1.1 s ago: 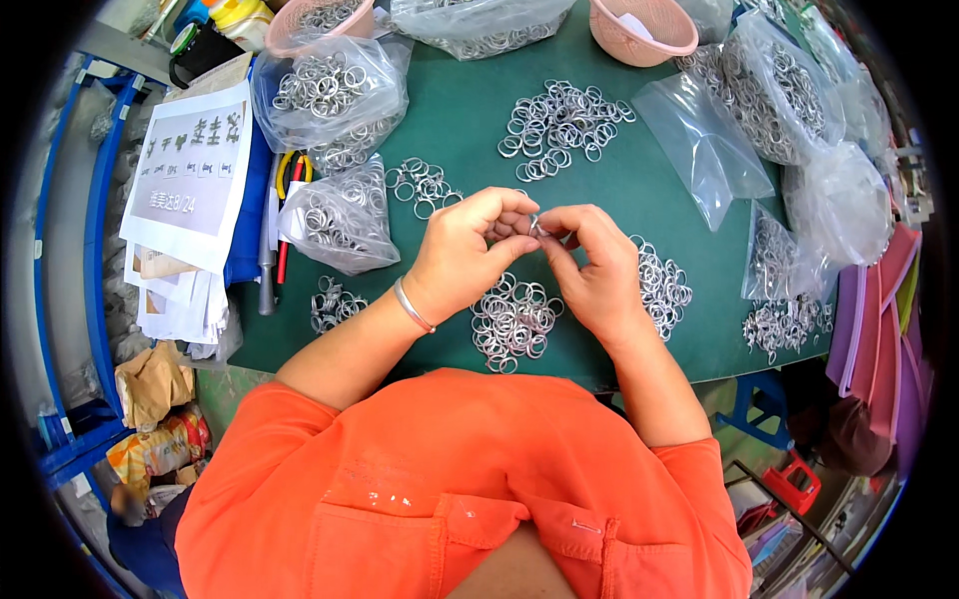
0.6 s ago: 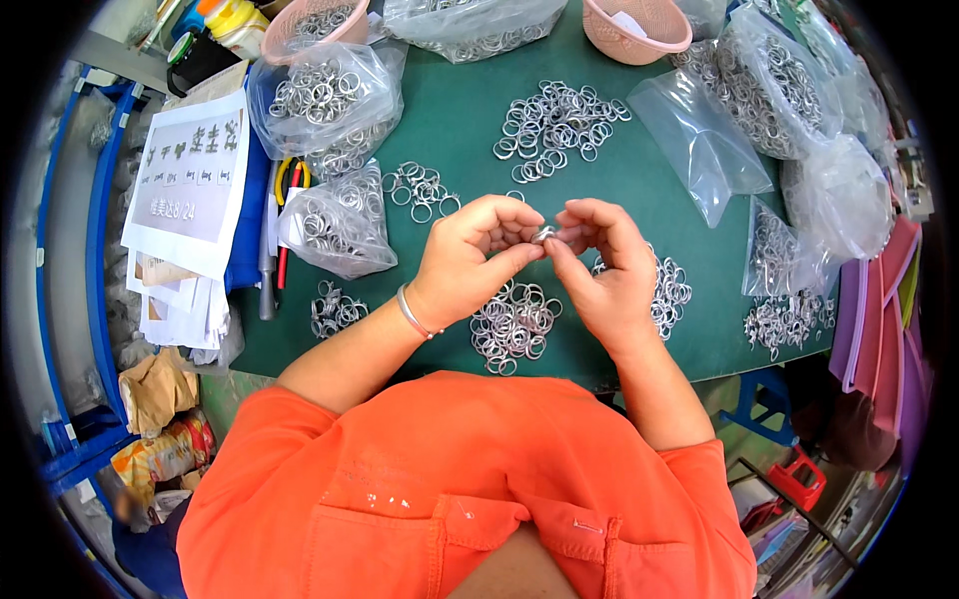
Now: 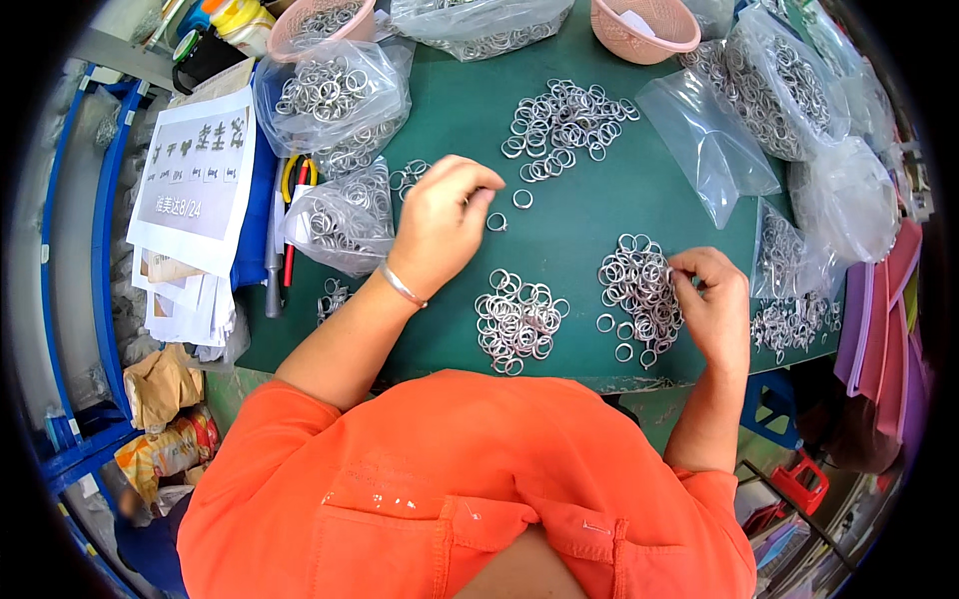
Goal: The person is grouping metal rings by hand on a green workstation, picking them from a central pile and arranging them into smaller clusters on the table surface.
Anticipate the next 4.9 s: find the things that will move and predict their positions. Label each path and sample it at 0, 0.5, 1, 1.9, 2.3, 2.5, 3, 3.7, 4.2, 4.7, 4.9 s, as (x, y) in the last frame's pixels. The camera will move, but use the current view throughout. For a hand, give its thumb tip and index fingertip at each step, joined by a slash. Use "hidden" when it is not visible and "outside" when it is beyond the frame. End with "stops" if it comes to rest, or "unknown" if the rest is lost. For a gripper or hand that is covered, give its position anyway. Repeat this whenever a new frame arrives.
silver metal ring: (496, 222) (539, 216) (519, 225) (466, 274) (354, 298) hidden hidden hidden hidden hidden hidden
silver metal ring: (521, 198) (551, 218) (533, 298) hidden hidden hidden hidden hidden hidden hidden hidden
silver metal ring: hidden hidden hidden hidden hidden (547, 207) (569, 206) (577, 256) hidden hidden hidden
silver metal ring: hidden hidden hidden hidden hidden (536, 212) (543, 210) (543, 228) (578, 264) hidden hidden
silver metal ring: hidden hidden hidden hidden (530, 175) (539, 203) (539, 203) (539, 203) (539, 203) (536, 207) (535, 213)
small bunch of silver rings: hidden hidden hidden hidden (549, 153) (555, 173) stops
left hand: (494, 196)/(500, 185) (531, 215)/(536, 201) (511, 231)/(507, 216) (455, 276)/(454, 267) (344, 303)/(339, 299) (411, 265)/(408, 259) (526, 219)/(528, 200) (537, 237)/(539, 211) (547, 256)/(546, 215) (534, 218)/(530, 201) (530, 220)/(526, 206)
right hand: (678, 271)/(675, 260) (551, 227)/(550, 214) (540, 297)/(540, 285) (561, 240)/(554, 228) (556, 188)/(536, 171) (584, 194)/(564, 184) (570, 207)/(571, 194) (584, 264)/(591, 232) (597, 268)/(594, 255) (581, 225)/(583, 218) (549, 217)/(553, 207)

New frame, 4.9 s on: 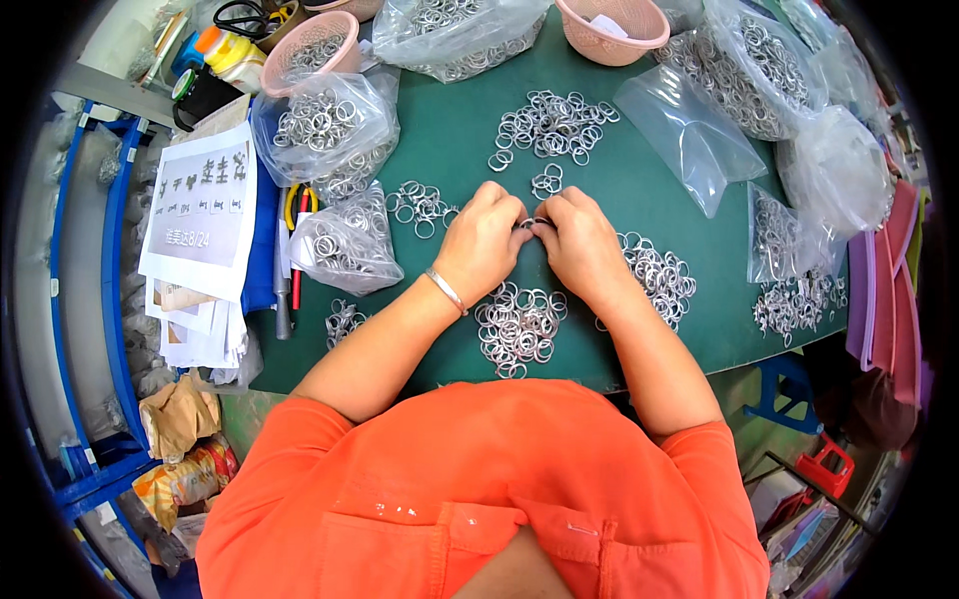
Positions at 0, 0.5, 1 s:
silver metal ring: (526, 223) (523, 225) (551, 248)
silver metal ring: (541, 222) (574, 249) hidden
left hand: (522, 231)/(517, 217) (519, 229)/(518, 223) (544, 251)/(540, 238)
right hand: (540, 226)/(543, 216) (573, 244)/(560, 239) (601, 262)/(602, 244)

